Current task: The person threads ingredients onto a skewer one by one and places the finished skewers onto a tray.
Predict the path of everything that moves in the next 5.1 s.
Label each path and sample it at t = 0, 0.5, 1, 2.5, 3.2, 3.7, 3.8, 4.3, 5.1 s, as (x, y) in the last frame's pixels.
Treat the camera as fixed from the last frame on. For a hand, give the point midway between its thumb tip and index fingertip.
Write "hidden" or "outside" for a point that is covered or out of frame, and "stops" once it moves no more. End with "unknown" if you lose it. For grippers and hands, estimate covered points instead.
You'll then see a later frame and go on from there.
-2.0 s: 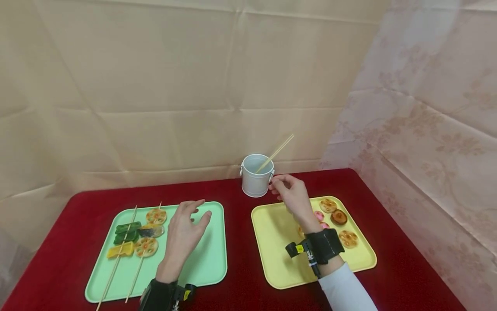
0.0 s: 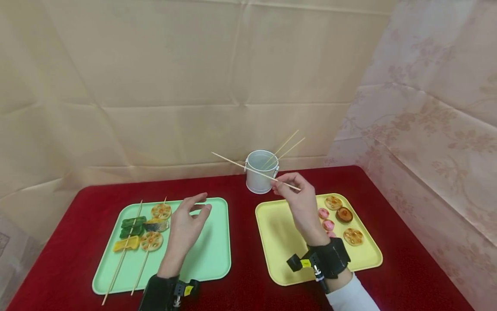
bamboo skewer: (256, 171) (215, 193) (209, 200) (219, 207) (221, 212) (221, 212) (221, 212) (219, 213) (225, 205)
small pale orange spotted slice: hidden (297, 202) (297, 202) (297, 202) (295, 203) (294, 202) (294, 202) (279, 191) (261, 182)
left hand: (209, 200) (217, 199) (224, 203) (220, 216) (221, 219) stops
right hand: (277, 182) (243, 206) (237, 212) (297, 186) (298, 202) (297, 201) (296, 200) (281, 188) (267, 183)

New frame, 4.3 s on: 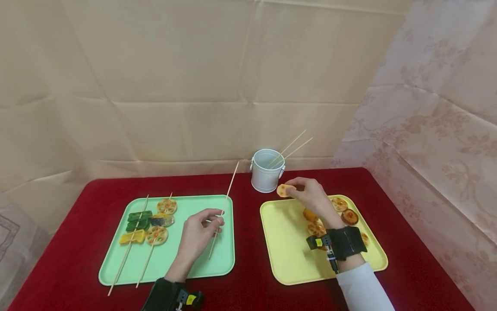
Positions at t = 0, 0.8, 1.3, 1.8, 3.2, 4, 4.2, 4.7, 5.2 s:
bamboo skewer: (224, 210) (230, 203) (237, 214) (239, 213) (238, 210) (237, 209) (236, 208) (230, 206) (232, 207)
small pale orange spotted slice: (285, 190) (268, 180) (267, 179) (267, 179) (244, 194) (232, 212) (231, 212) stops
left hand: (224, 216) (223, 219) (227, 229) (228, 229) (233, 224) (233, 223) (232, 222) (226, 221) (228, 222)
right hand: (287, 187) (273, 182) (272, 181) (271, 182) (251, 192) (236, 209) (238, 206) (266, 194) (300, 194)

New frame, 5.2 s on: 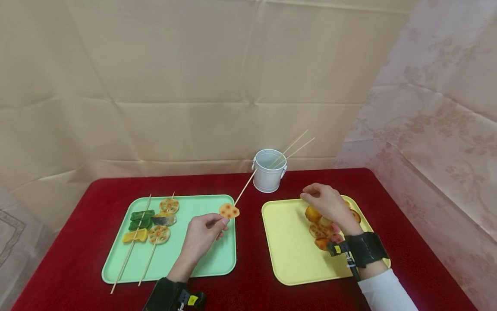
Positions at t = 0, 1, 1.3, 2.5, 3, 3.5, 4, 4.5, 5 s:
bamboo skewer: (234, 206) (233, 206) (233, 206) (235, 207) (239, 212) (242, 217) (242, 217) (244, 213) (243, 213)
small pale orange spotted slice: (229, 211) (228, 211) (229, 211) (231, 212) (234, 215) (237, 221) (237, 221) (239, 215) (240, 216)
round yellow corn piece: (313, 213) (312, 209) (308, 203) (280, 189) (276, 187) (274, 183) (274, 182) (261, 190) (259, 192)
left hand: (229, 222) (229, 221) (229, 221) (230, 222) (233, 225) (235, 231) stops
right hand: (302, 194) (308, 209) (305, 199) (276, 180) (279, 179) (278, 177) (276, 177) (263, 186) (260, 188)

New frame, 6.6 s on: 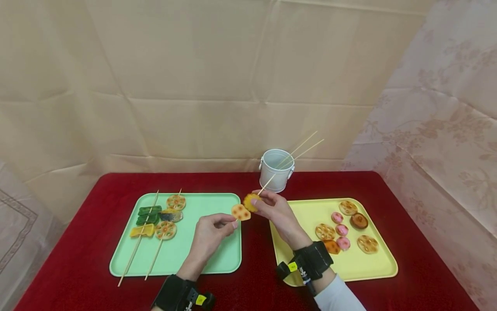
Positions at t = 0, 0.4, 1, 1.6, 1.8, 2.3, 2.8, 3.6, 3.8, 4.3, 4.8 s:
lotus root slice: (325, 232) (325, 232) (325, 232) (325, 232) (325, 232) (325, 232) (325, 232) (316, 221) (310, 215) (296, 204) (293, 188)
right hand: (252, 197) (252, 197) (250, 199) (252, 198) (262, 194) (298, 199) (314, 227) (313, 223) (304, 211) (296, 192) (296, 179)

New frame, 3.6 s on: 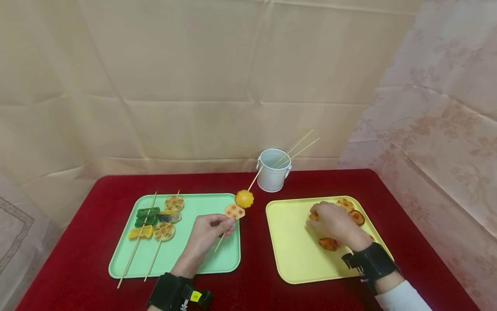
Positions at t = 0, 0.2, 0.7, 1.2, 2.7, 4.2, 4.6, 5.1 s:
bamboo skewer: (238, 208) (238, 207) (240, 208) (240, 208) (245, 214) (247, 214) (245, 213) (241, 211)
round yellow corn piece: (245, 199) (244, 198) (245, 199) (246, 199) (250, 208) (252, 207) (251, 205) (247, 203)
lotus root slice: (314, 219) (307, 212) (293, 203) (290, 186) (280, 177) (272, 181) (261, 188) (257, 186)
right hand: (311, 221) (302, 210) (294, 191) (293, 178) (285, 175) (279, 178) (268, 184) (269, 183)

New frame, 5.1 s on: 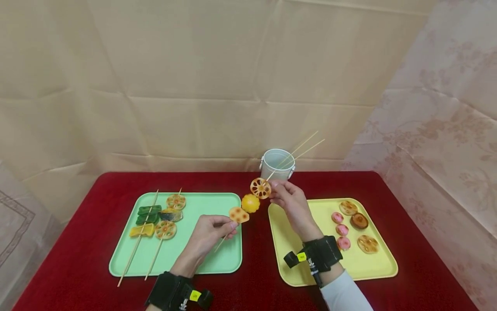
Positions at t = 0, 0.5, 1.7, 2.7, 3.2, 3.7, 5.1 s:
bamboo skewer: (244, 212) (240, 209) (237, 207) (235, 206) (235, 206) (235, 206) (238, 209)
small pale orange spotted slice: (239, 215) (236, 212) (233, 211) (231, 209) (230, 209) (230, 209) (233, 212)
round yellow corn piece: (250, 203) (247, 200) (243, 198) (240, 196) (241, 197) (241, 196) (244, 200)
lotus root slice: (261, 187) (255, 184) (252, 183) (249, 181) (249, 181) (248, 182) (254, 186)
orange-brown grilled meat piece: hidden hidden (331, 246) (329, 243) (328, 241) (312, 218) (279, 172)
left hand: (238, 226) (235, 222) (232, 221) (230, 219) (230, 219) (230, 219) (233, 222)
right hand: (272, 184) (281, 179) (315, 214) (325, 249) (327, 246) (308, 221) (285, 172)

